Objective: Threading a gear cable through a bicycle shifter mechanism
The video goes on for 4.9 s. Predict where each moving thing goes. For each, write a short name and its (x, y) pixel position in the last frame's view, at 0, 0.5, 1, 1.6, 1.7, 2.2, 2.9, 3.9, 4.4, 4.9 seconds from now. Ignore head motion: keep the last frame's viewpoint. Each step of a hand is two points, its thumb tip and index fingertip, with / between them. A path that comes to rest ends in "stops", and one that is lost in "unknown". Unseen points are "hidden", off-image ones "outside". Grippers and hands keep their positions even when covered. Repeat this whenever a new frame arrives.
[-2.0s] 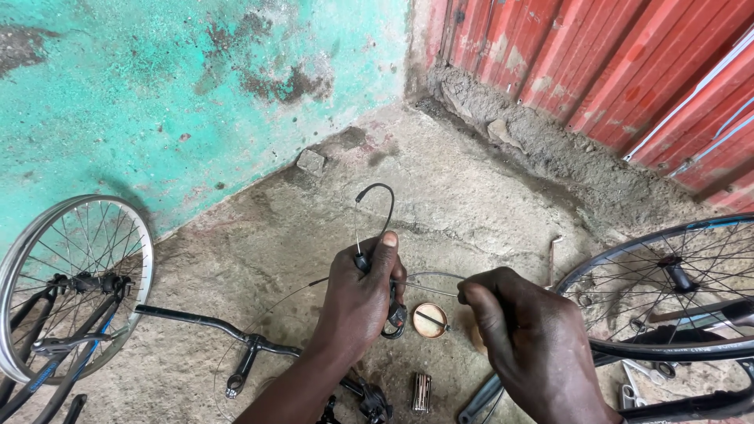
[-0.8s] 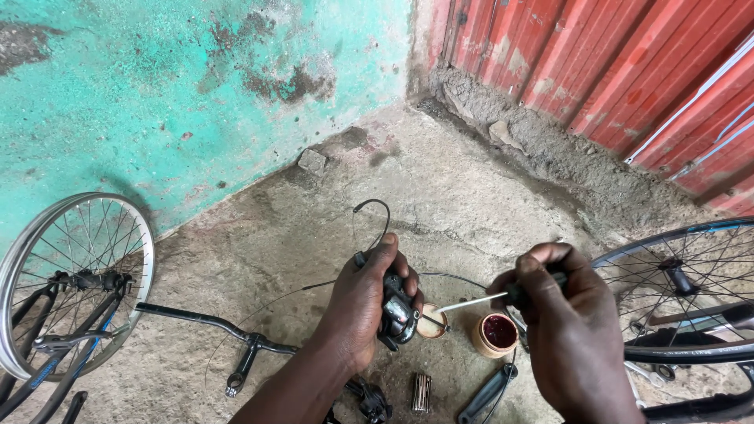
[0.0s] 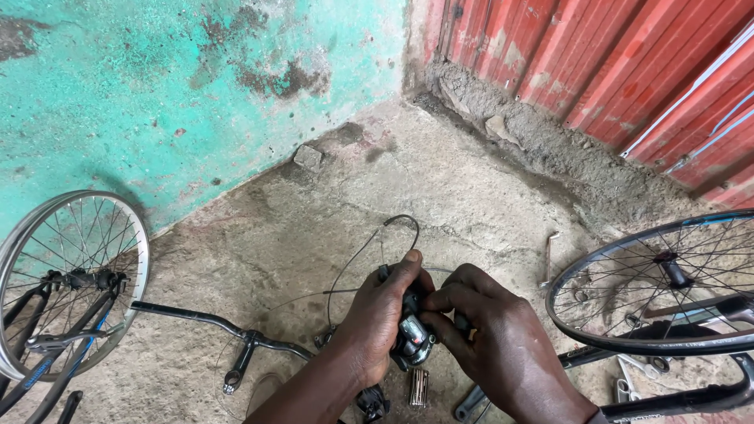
black gear shifter with cable: (409, 330) (413, 331) (408, 325) (410, 332) (410, 333) (395, 313) (404, 310) (403, 304) (390, 294) (400, 297)
dark-handled screwdriver: (462, 323) (482, 301) (483, 308) (456, 316) (463, 311) (467, 320) (452, 326) (443, 343) (454, 351) (468, 321)
shifter gear indicator cover: (412, 330) (415, 337) (411, 326) (415, 337) (414, 336) (401, 316) (422, 299) (416, 311) (406, 300) (414, 283)
left hand: (417, 249)/(428, 292) (420, 253)/(441, 301) (412, 249)/(427, 293) (418, 255)/(428, 297) (418, 253)/(424, 298) (395, 239)/(412, 278) (398, 247)/(415, 276) (376, 236)/(413, 286) (352, 232)/(399, 263) (361, 234)/(392, 273)
right hand: (425, 317)/(430, 311) (463, 307)/(452, 304) (447, 291)/(432, 283) (420, 311)/(423, 310) (426, 308)/(424, 308) (450, 297)/(440, 286) (422, 310)/(423, 307) (417, 318)/(419, 307) (398, 323)/(410, 290) (422, 293)/(418, 281)

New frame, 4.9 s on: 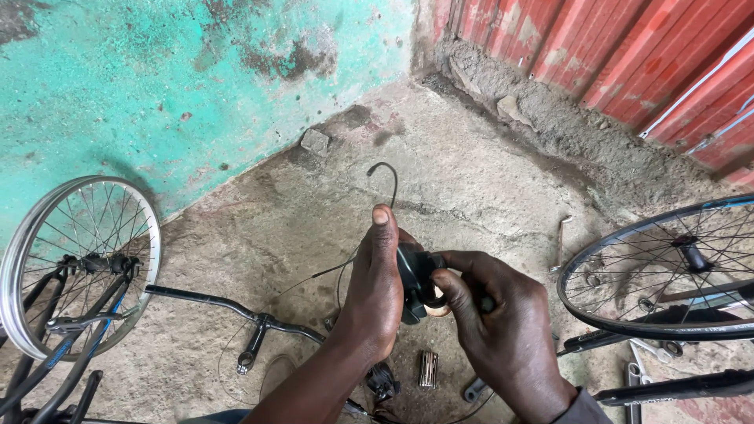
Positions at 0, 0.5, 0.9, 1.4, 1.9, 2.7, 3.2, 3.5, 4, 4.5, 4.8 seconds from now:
black gear shifter with cable: (413, 280) (419, 283) (424, 286) (424, 280) (432, 292) (414, 293) (411, 301) (409, 299) (405, 281) (434, 268) (442, 260)
dark-handled screwdriver: (484, 304) (475, 304) (471, 314) (483, 303) (494, 291) (519, 281) (527, 285) (528, 286) (463, 339) (459, 335) (466, 321)
shifter gear indicator cover: (429, 266) (439, 273) (443, 277) (438, 280) (453, 255) (457, 248) (460, 250) (461, 248) (455, 244) (476, 239) (495, 230)
left hand: (373, 216)/(405, 255) (389, 217)/(418, 261) (399, 226)/(424, 269) (399, 222)/(424, 266) (403, 242)/(418, 273) (352, 229)/(432, 267) (344, 232)/(427, 278) (341, 230)/(425, 272) (336, 234)/(416, 237) (436, 271)/(429, 237) (453, 275)/(435, 236)
right hand: (437, 275)/(432, 264) (433, 282)/(440, 291) (439, 285)/(446, 284) (428, 295)/(449, 302) (449, 270)/(473, 288) (465, 257)/(485, 285) (471, 259)/(484, 287) (475, 257)/(488, 288) (473, 252)/(482, 291) (491, 251)/(491, 290) (505, 244)/(505, 277)

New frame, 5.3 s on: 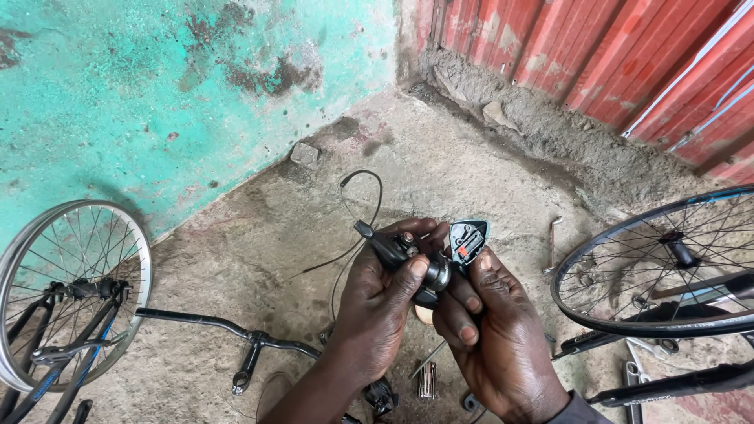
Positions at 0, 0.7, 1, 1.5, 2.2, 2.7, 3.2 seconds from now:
black gear shifter with cable: (406, 259) (402, 249) (385, 236) (377, 231) (382, 235) (387, 239) (395, 255)
dark-handled screwdriver: (442, 345) (459, 331) (467, 315) (451, 379) hidden hidden (443, 366)
shifter gear indicator cover: (468, 241) (483, 231) (473, 226) (435, 338) hidden hidden hidden
left hand: (424, 260)/(428, 227) (414, 251)/(415, 212) (398, 236)/(394, 202) (390, 232)/(387, 201) (396, 238)/(391, 210) (402, 240)/(395, 211) (395, 243)/(405, 218)
right hand: (481, 256)/(462, 265) (495, 247)/(501, 279) (484, 241)/(458, 238) (446, 338)/(440, 351) (417, 305)/(432, 298) (429, 323)/(440, 317) (437, 310)/(446, 303)

